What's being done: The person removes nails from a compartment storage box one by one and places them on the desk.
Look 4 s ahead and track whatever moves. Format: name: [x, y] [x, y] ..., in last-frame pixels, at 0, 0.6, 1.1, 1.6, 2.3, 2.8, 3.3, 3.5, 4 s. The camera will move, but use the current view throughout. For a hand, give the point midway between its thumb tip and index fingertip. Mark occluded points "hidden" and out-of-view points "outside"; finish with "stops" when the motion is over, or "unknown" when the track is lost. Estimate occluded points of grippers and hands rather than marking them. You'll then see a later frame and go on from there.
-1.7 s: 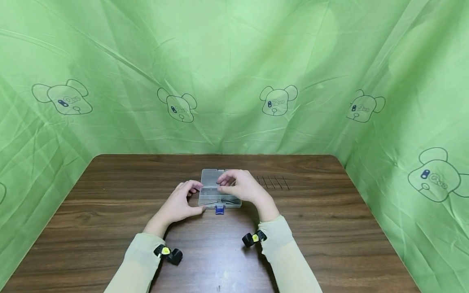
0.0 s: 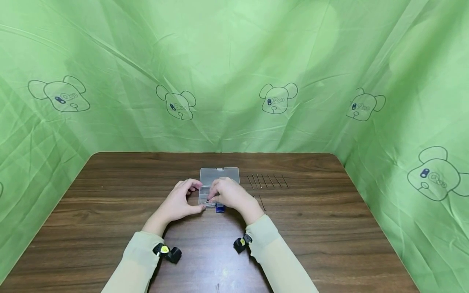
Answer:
thin dark metal nail: hidden hidden hidden hidden [211, 188] [213, 185] [221, 180] [225, 178] [243, 178]
right hand: [206, 202] [208, 203] [209, 203] [210, 204] [211, 191] [216, 185] [223, 180] [226, 178] [244, 178]

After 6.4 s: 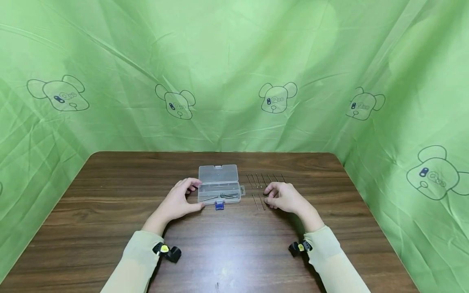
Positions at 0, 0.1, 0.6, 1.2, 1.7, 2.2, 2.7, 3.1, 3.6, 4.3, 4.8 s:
right hand: [265, 199] [265, 199] [265, 199] [263, 195] [243, 186] [219, 184] [206, 193] [205, 197] stops

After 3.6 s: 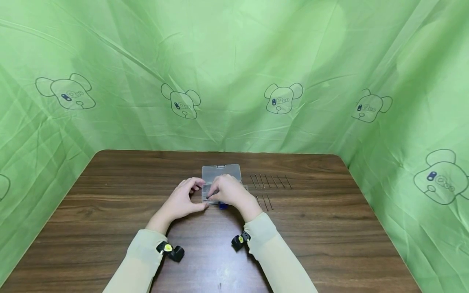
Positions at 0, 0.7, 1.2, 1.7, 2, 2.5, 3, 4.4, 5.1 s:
thin dark metal nail: hidden hidden hidden hidden hidden [210, 197] [209, 190] [260, 182] [274, 189]
right hand: [206, 199] [207, 200] [207, 199] [206, 199] [206, 198] [207, 196] [207, 191] [262, 186] [276, 189]

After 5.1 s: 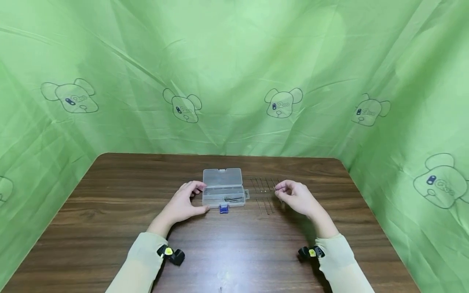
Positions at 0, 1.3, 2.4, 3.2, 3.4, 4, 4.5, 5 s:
thin dark metal nail: [275, 192] [276, 205] [276, 206] hidden hidden hidden hidden hidden
right hand: [276, 192] [274, 203] [275, 202] [257, 196] [249, 192] [233, 193] [229, 198] [228, 200]

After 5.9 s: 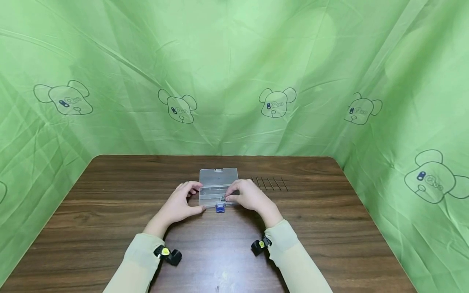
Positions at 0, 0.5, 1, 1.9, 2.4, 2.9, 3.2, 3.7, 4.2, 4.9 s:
thin dark metal nail: [228, 198] [226, 194] [227, 188] [228, 189] [248, 185] [269, 190] [276, 192] [278, 198] [278, 203] [278, 203]
right hand: [224, 199] [223, 195] [225, 191] [227, 191] [248, 187] [269, 192] [276, 194] [279, 199] stops

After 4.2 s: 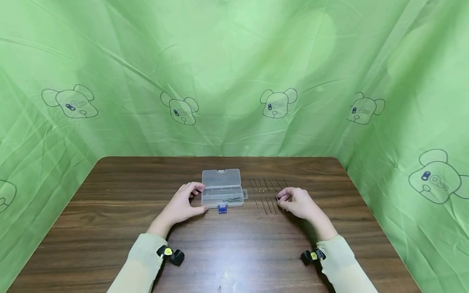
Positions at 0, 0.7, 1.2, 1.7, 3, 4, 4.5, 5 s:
right hand: [280, 201] [279, 202] [279, 202] [272, 198] [228, 196] [228, 200] stops

